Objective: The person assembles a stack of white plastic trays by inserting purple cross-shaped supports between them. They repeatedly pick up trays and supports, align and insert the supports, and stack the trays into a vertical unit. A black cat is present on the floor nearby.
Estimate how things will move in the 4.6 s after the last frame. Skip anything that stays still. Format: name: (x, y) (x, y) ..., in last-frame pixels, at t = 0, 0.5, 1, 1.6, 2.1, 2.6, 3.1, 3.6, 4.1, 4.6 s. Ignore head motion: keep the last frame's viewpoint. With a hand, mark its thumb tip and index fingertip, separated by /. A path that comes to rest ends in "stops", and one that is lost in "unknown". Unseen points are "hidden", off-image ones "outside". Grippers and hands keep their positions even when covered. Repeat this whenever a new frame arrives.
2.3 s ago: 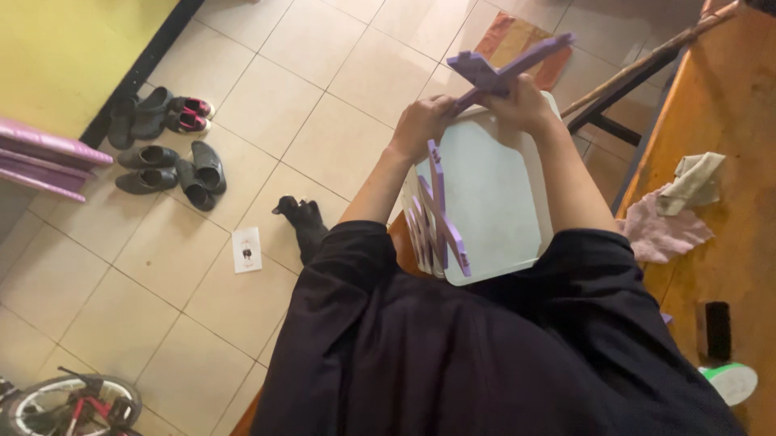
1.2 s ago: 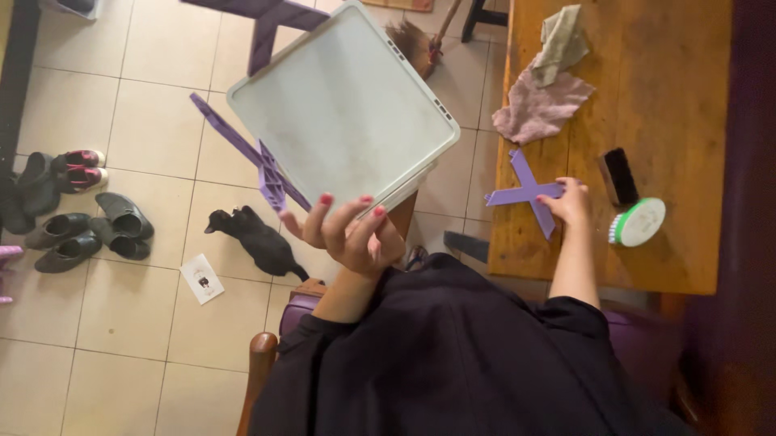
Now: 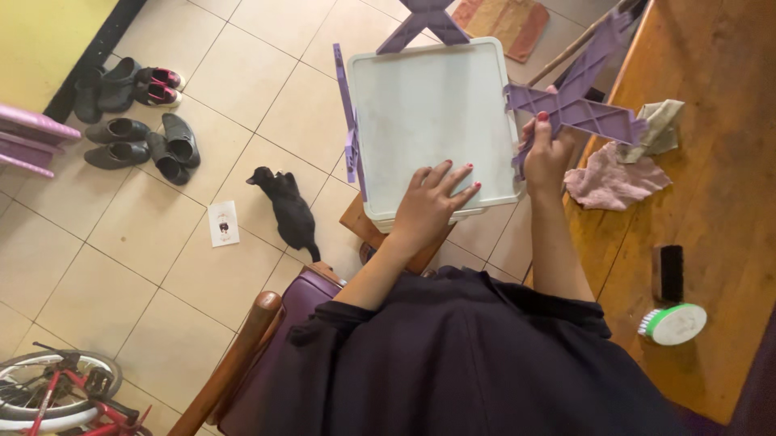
white tray rack with purple supports: (434, 131) (434, 131) (434, 131) (434, 131) (434, 131) (427, 149) (427, 154) (416, 152) (409, 151) (421, 112)
purple cross-shaped support: (566, 109) (547, 92) (538, 101) (531, 92) (538, 137) (518, 147) (500, 143) (455, 162) (426, 155) (471, 82)
purple cross-shaped support: (427, 15) (427, 15) (427, 15) (427, 15) (427, 15) (412, 35) (414, 41) (414, 30) (407, 27) outside
left hand: (451, 201)/(476, 183) (450, 201)/(477, 181) (453, 198)/(476, 182) (452, 201)/(475, 184) (377, 216)/(377, 219) (344, 123)/(362, 123) (347, 126)/(357, 124) (338, 123)/(347, 115) (338, 112)/(346, 107) (344, 87)/(353, 76)
right hand: (543, 117)/(553, 89) (531, 114)/(535, 103) (525, 121)/(518, 143) (521, 111)/(522, 90) (510, 147)/(503, 131) (493, 99)/(486, 100) (495, 109)/(481, 98) (522, 113)/(490, 119) (510, 105)/(473, 112) (520, 60)/(492, 73)

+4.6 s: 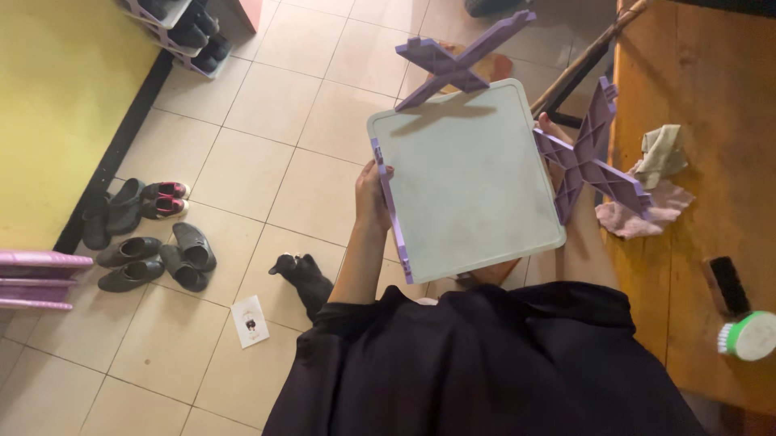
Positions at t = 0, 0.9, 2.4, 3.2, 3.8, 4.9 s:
white tray rack with purple supports: (467, 182) (443, 142) (346, 71) (385, 66) (271, 77) (193, 112)
purple cross-shaped support: (582, 162) (523, 84) (399, 4) (437, 10) outside (136, 56)
purple cross-shaped support: (451, 71) (391, 55) outside outside (188, 26) (91, 77)
wooden-handled broom: (576, 67) (576, 67) (576, 67) (526, 111) (399, 72) (240, 60)
left hand: (389, 172)/(394, 159) (375, 162)/(374, 150) (305, 88)/(301, 86) (339, 87)/(338, 84) (250, 116)/(246, 111) (210, 136)/(214, 141)
right hand: (549, 120)/(523, 136) (496, 73)/(466, 78) (495, 46)/(486, 48) (574, 79)/(576, 82) (467, 52)/(459, 49) (264, 45)/(270, 48)

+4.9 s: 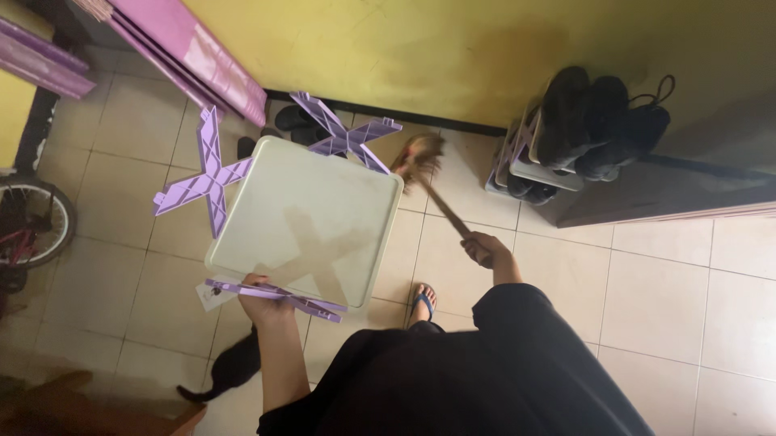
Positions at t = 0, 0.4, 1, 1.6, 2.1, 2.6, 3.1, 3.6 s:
white tray rack with purple supports: (306, 224) (296, 223) (308, 256) (319, 250) (299, 239) (308, 250) (304, 233) (321, 242)
purple cross-shaped support: (346, 138) (334, 134) (351, 165) (364, 160) (351, 155) (364, 170) (356, 152) (370, 161)
purple cross-shaped support: (212, 182) (196, 185) (207, 220) (223, 208) (208, 192) (217, 202) (211, 189) (229, 203)
wooden-handled broom: (439, 200) (442, 199) (455, 185) (472, 203) (444, 220) (459, 187) (416, 202) (514, 257)
left hand: (260, 277)/(257, 283) (254, 285)/(255, 288) (263, 324)/(265, 331) (267, 307)/(271, 311) (250, 293)/(246, 298) (256, 306)/(258, 308) (258, 294)/(257, 295) (281, 302)/(272, 308)
right hand: (460, 232)/(459, 239) (473, 263)/(469, 264) (487, 229)/(486, 239) (491, 267)/(486, 263) (455, 272)/(446, 282) (472, 230)/(462, 236) (441, 273)/(438, 274) (536, 320)/(530, 328)

